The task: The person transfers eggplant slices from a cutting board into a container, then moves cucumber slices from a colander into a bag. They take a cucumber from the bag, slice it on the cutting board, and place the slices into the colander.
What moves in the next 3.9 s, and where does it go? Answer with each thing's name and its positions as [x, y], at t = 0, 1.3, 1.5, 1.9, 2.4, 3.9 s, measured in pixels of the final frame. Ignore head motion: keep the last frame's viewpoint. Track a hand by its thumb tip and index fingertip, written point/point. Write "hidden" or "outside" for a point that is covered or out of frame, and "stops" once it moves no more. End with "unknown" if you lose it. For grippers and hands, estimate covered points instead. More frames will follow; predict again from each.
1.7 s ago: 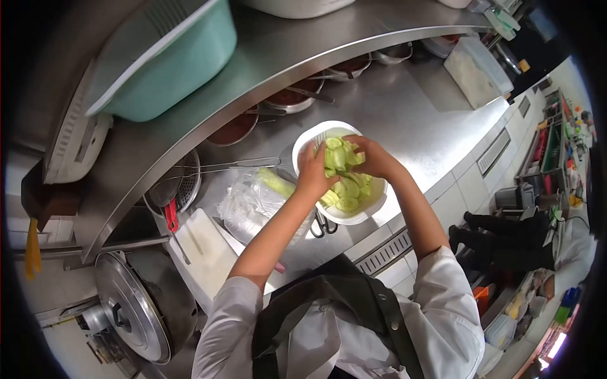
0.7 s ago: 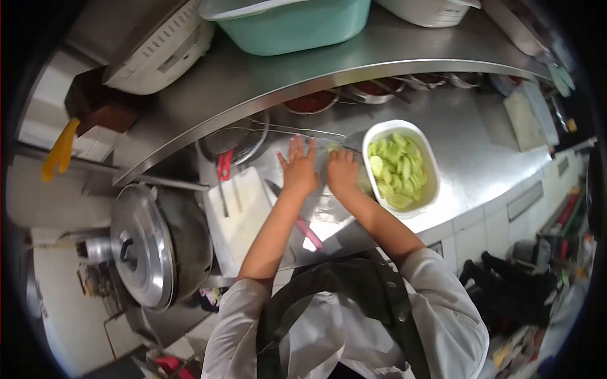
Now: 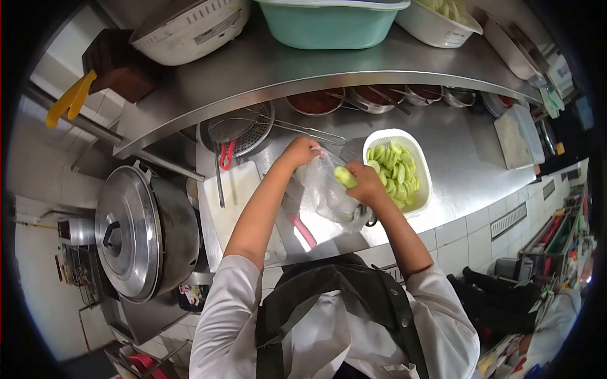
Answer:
peeled cucumber: [347, 178] [381, 183] [317, 211] [219, 257] [239, 262] [229, 226]
clear plastic bag: [327, 191] [270, 268] [220, 306] [177, 297] hidden hidden
knife with pink handle: [295, 218] [295, 218] [295, 218] [295, 218] [295, 218] [271, 244]
left hand: [323, 155]/[321, 154] [252, 259]/[250, 245] [203, 308]/[202, 306] [183, 297]/[178, 302] [248, 325]/[246, 321] [252, 235]/[239, 224]
right hand: [350, 185]/[350, 171] [389, 192]/[401, 171] [323, 222]/[338, 191] [212, 266]/[216, 248] [238, 252]/[248, 243] [274, 259]/[278, 256]

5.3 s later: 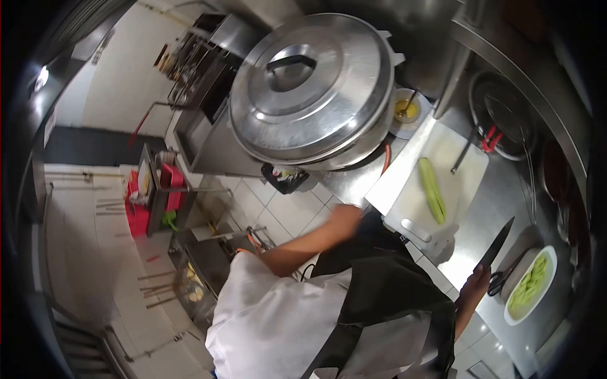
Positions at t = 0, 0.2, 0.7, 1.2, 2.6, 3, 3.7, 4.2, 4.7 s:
knife with pink handle: [491, 253] [488, 235] [454, 239] [441, 240] [433, 222] [441, 233] [432, 227] [432, 232] [449, 245]
left hand: [353, 224]/[356, 221] [294, 197]/[289, 186] [430, 212]/[438, 196] [443, 215]/[447, 196] [443, 214]/[444, 196] [437, 200]/[439, 163] [439, 205]/[433, 163] [429, 206]/[432, 179] [418, 216]/[423, 213]
right hand: [482, 265]/[478, 268] [480, 250]/[475, 255] [449, 258]/[450, 259] [440, 260]/[441, 262] [431, 246]/[433, 243] [438, 249]/[436, 253] [431, 252]/[431, 250] [431, 245]/[428, 249] [446, 260]/[444, 263]

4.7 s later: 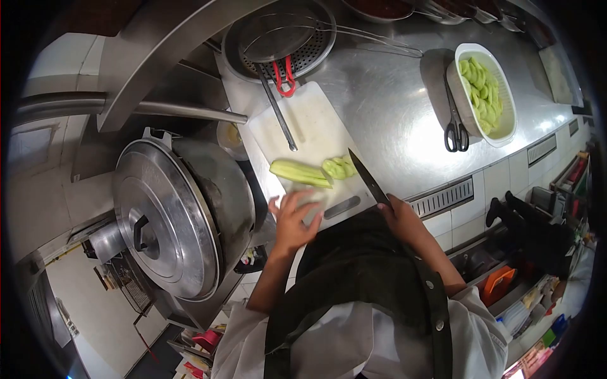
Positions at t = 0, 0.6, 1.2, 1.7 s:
knife with pink handle: [373, 186] [368, 186] [344, 195] [334, 185]
left hand: [315, 213]/[315, 207] [303, 180]/[281, 165] [315, 178]/[292, 167] [315, 178]/[293, 166]
right hand: [382, 204]/[386, 203] [380, 207]/[386, 206] [362, 215]/[365, 211] [353, 205]/[352, 199]

